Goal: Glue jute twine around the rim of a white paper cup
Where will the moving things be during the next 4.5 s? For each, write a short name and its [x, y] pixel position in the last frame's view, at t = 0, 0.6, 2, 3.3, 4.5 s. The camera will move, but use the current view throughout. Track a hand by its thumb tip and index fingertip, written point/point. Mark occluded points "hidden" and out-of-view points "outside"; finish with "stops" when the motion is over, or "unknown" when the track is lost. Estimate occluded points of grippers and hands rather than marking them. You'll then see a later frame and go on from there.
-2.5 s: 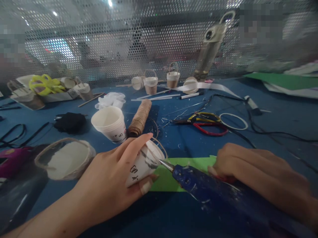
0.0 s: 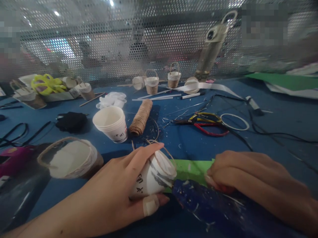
blue hot glue gun: [225, 210] [224, 211] [215, 207] [208, 210] [208, 211]
left hand: [157, 187]/[165, 147] [161, 190]/[164, 147] [162, 197]/[161, 146] [159, 194]/[159, 145] [158, 198]/[160, 147]
right hand: [225, 174]/[217, 192] [226, 174]/[217, 192] [224, 177]/[211, 188] [214, 181]/[200, 190] [213, 186]/[197, 191]

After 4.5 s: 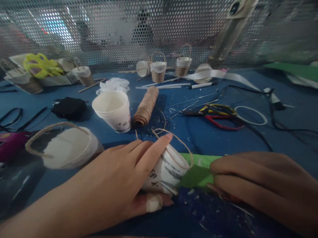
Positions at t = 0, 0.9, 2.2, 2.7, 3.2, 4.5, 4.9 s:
blue hot glue gun: [229, 214] [237, 215] [239, 213] [237, 213] hidden [232, 215] [230, 215]
right hand: [238, 187]/[211, 189] [250, 181]/[229, 191] [240, 174]/[235, 191] [237, 175]/[236, 192] unknown

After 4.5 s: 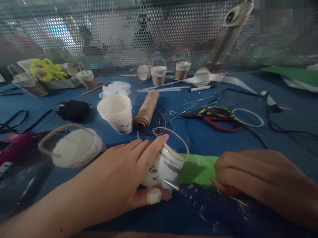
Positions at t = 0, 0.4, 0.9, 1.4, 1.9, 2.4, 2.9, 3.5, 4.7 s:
blue hot glue gun: [229, 212] [227, 211] [225, 210] [224, 211] [225, 214] [224, 213] [222, 215] [218, 215] [239, 158]
jute twine strand: [180, 138] [180, 138] [180, 137] [180, 138] [180, 138] [180, 138] [180, 138] [180, 138] [173, 126]
left hand: [164, 190]/[166, 138] [166, 190]/[165, 138] [166, 189]/[165, 138] [164, 188]/[166, 138] [165, 188]/[166, 138] [164, 187]/[165, 138] [160, 185]/[166, 138] [156, 196]/[166, 136] [163, 198]/[174, 145]
right hand: [222, 172]/[225, 190] [225, 176]/[219, 188] [227, 179]/[219, 191] [226, 180]/[215, 191] [212, 184]/[211, 182] [201, 183]/[203, 182] [218, 176]/[211, 194] [216, 182]/[213, 198] [232, 148]/[223, 147]

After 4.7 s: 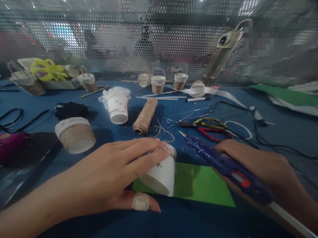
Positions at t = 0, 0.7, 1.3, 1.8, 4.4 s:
blue hot glue gun: [230, 169] [220, 173] [216, 176] [218, 180] [243, 199]
jute twine strand: [170, 135] [169, 135] [169, 134] [167, 135] [173, 142]
left hand: [157, 207]/[170, 154] [164, 208]/[168, 153] [163, 203]/[165, 144] [168, 197]/[163, 139] [159, 180]/[171, 154]
right hand: [224, 159]/[215, 158] [220, 166]/[210, 165] [213, 168]/[208, 171] [214, 170]/[210, 174] [225, 170]/[239, 194]

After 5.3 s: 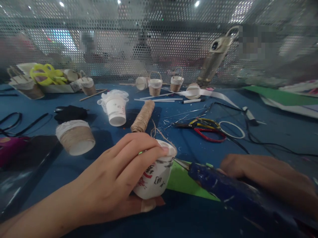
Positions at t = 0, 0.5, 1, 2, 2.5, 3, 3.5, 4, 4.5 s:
white printed paper cup: [155, 171] [153, 172] [153, 174] [159, 183] [154, 173] [156, 179] [160, 180] [161, 171] [162, 172]
blue hot glue gun: [239, 191] [242, 190] [225, 175] [200, 159] stops
jute twine strand: [168, 141] [168, 139] [167, 140] [167, 141] [180, 164] [183, 158] [184, 158] [180, 161] [183, 162]
left hand: [161, 186]/[167, 152] [163, 192]/[168, 150] [162, 199]/[165, 146] [163, 217]/[169, 158] [160, 195]/[164, 147] [159, 203]/[164, 152] [160, 206]/[166, 156] [156, 190]/[167, 150] [155, 194]/[165, 149]

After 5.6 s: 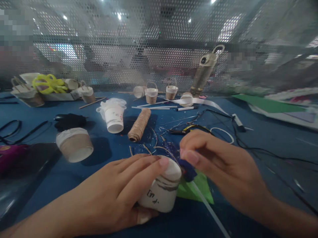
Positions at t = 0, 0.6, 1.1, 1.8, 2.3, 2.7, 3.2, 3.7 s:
white printed paper cup: [161, 185] [154, 181] [151, 178] [148, 180] [148, 178] [146, 177] [144, 175] [144, 172]
blue hot glue gun: [184, 167] [184, 167] [184, 167] [182, 160] [207, 147] [233, 182] [232, 184] hidden
jute twine strand: [169, 152] [166, 150] [162, 149] [161, 149] [161, 148] [162, 145] [162, 146] [164, 144]
left hand: [153, 199]/[166, 165] [150, 208]/[159, 157] [155, 194]/[158, 151] [153, 188]/[152, 149] [153, 183]/[151, 146] [153, 170]/[149, 142] [147, 174]/[149, 140] [150, 174]/[147, 139]
right hand: [180, 153]/[186, 165] [169, 170]/[169, 164] [166, 174]/[167, 170] [201, 165]/[183, 156] [202, 151]/[202, 149] [207, 178]/[221, 179] [214, 174]/[225, 180] unknown

